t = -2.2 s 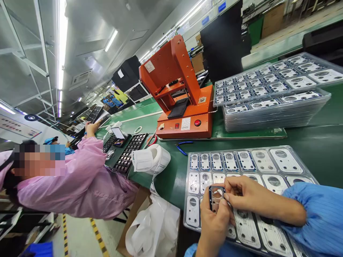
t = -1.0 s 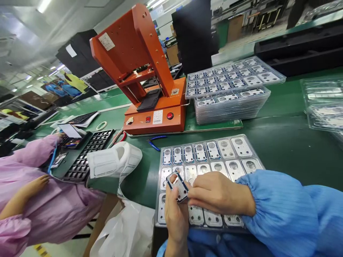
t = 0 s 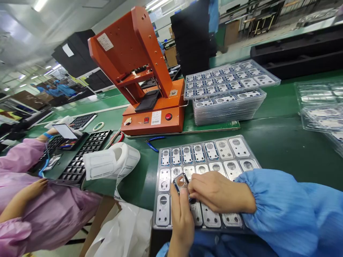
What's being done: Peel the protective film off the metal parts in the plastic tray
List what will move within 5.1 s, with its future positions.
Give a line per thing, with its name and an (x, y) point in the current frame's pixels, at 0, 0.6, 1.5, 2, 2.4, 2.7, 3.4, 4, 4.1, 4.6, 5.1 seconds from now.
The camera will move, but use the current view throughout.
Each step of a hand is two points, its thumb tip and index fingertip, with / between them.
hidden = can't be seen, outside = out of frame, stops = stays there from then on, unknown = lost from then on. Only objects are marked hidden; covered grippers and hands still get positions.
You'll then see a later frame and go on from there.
silver metal plate with dark border: (182, 186) (177, 186) (183, 184) (181, 184) (180, 184) (181, 184) (179, 184) (178, 185) (177, 185) stops
right hand: (193, 194)/(193, 194) (193, 194)/(197, 197) (194, 189)/(196, 195) (194, 195)/(193, 199) (191, 190)/(189, 192) (189, 182)/(189, 181) (191, 206)/(188, 212) (195, 218)/(185, 218) (196, 219)/(185, 218) (198, 229)/(188, 234) (187, 182)/(187, 182)

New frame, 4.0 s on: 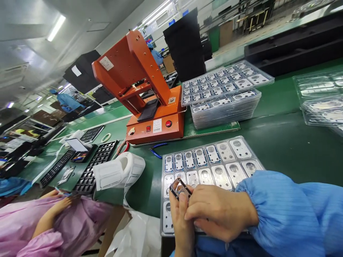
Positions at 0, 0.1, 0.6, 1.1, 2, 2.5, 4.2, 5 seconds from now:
silver metal plate with dark border: (181, 191) (180, 191) (177, 194) (180, 193) (188, 193) stops
right hand: (199, 224)/(189, 224) (200, 224)/(189, 224) (203, 235)/(193, 239) (190, 187)/(190, 187) (191, 187)/(199, 194) (189, 184)/(196, 194) (189, 188)/(196, 194) (189, 190)/(195, 194)

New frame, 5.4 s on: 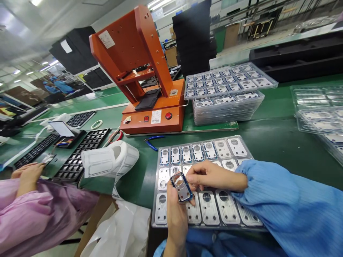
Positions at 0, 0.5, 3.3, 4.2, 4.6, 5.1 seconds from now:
left hand: (175, 186)/(176, 175) (191, 186)/(181, 176) (187, 188)/(178, 174) (188, 185)/(178, 173) (184, 185)/(176, 174) (184, 184)/(176, 175)
right hand: (186, 182)/(189, 186) (187, 183)/(188, 182) (204, 203)/(197, 218) (188, 173)/(185, 166) (189, 181)/(186, 173) (188, 182)/(187, 176)

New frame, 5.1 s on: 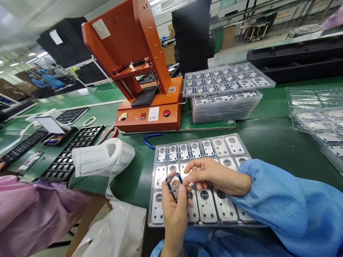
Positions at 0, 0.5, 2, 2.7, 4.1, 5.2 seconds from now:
silver metal plate with dark border: (176, 187) (188, 173) (222, 147) stops
thin black adhesive frame: hidden hidden hidden (118, 204) (88, 235) (111, 222)
white backing strip of sticker roll: (109, 192) (109, 192) (115, 195) (117, 195) (98, 214) (107, 198)
left hand: (182, 183)/(173, 173) (189, 183)/(173, 168) (117, 204)/(129, 195) (114, 208)/(116, 205) (76, 244)/(71, 252) (110, 216)/(114, 216)
right hand: (186, 181)/(185, 175) (189, 164)/(192, 168) (200, 159)/(199, 161) (200, 159)/(200, 161) (200, 159)/(199, 161) (201, 156)/(198, 156)

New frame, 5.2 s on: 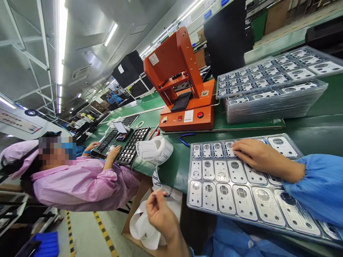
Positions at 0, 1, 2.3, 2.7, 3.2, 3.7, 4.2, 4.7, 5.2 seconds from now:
thin black adhesive frame: (162, 191) (218, 171) (223, 168) (224, 164) (223, 163) (225, 168) (220, 163) stops
left hand: (162, 187)/(163, 188) (213, 171)/(211, 172) (210, 170)/(205, 162) (209, 170)/(199, 159) (211, 168)/(205, 162) (206, 170)/(213, 169) (214, 170)/(210, 166) (217, 171)/(213, 171) (216, 171)/(214, 173)
right hand: (236, 153)/(232, 153) (232, 174)/(230, 172) (235, 167)/(238, 171) (235, 162)/(237, 166) (236, 159)/(239, 163) (236, 166)/(239, 170) (236, 167)/(238, 170) (233, 166)/(235, 169) (231, 163)/(231, 164)

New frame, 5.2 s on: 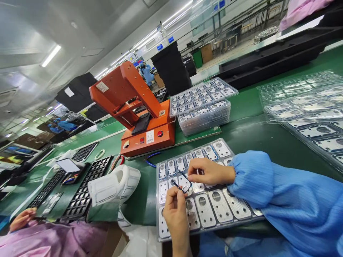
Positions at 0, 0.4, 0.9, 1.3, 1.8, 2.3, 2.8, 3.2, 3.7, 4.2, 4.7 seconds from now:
thin black adhesive frame: (182, 183) (184, 182) (196, 157) (213, 148) (222, 139) (220, 143) (222, 144) (220, 145) stops
left hand: (179, 190)/(180, 192) (179, 187)/(179, 187) (198, 165)/(195, 164) (227, 180)/(217, 166) (231, 181)/(233, 173) (224, 184)/(223, 171) (219, 144)/(217, 149) (220, 146)/(217, 150) (218, 149)/(218, 152) stops
right hand: (188, 178)/(190, 178) (192, 176)/(194, 178) (202, 157)/(205, 158) (207, 143)/(210, 145) (219, 135)/(223, 138) (222, 141)/(226, 143) (227, 141)/(230, 144) (227, 142)/(230, 146) (224, 147)/(228, 149) stops

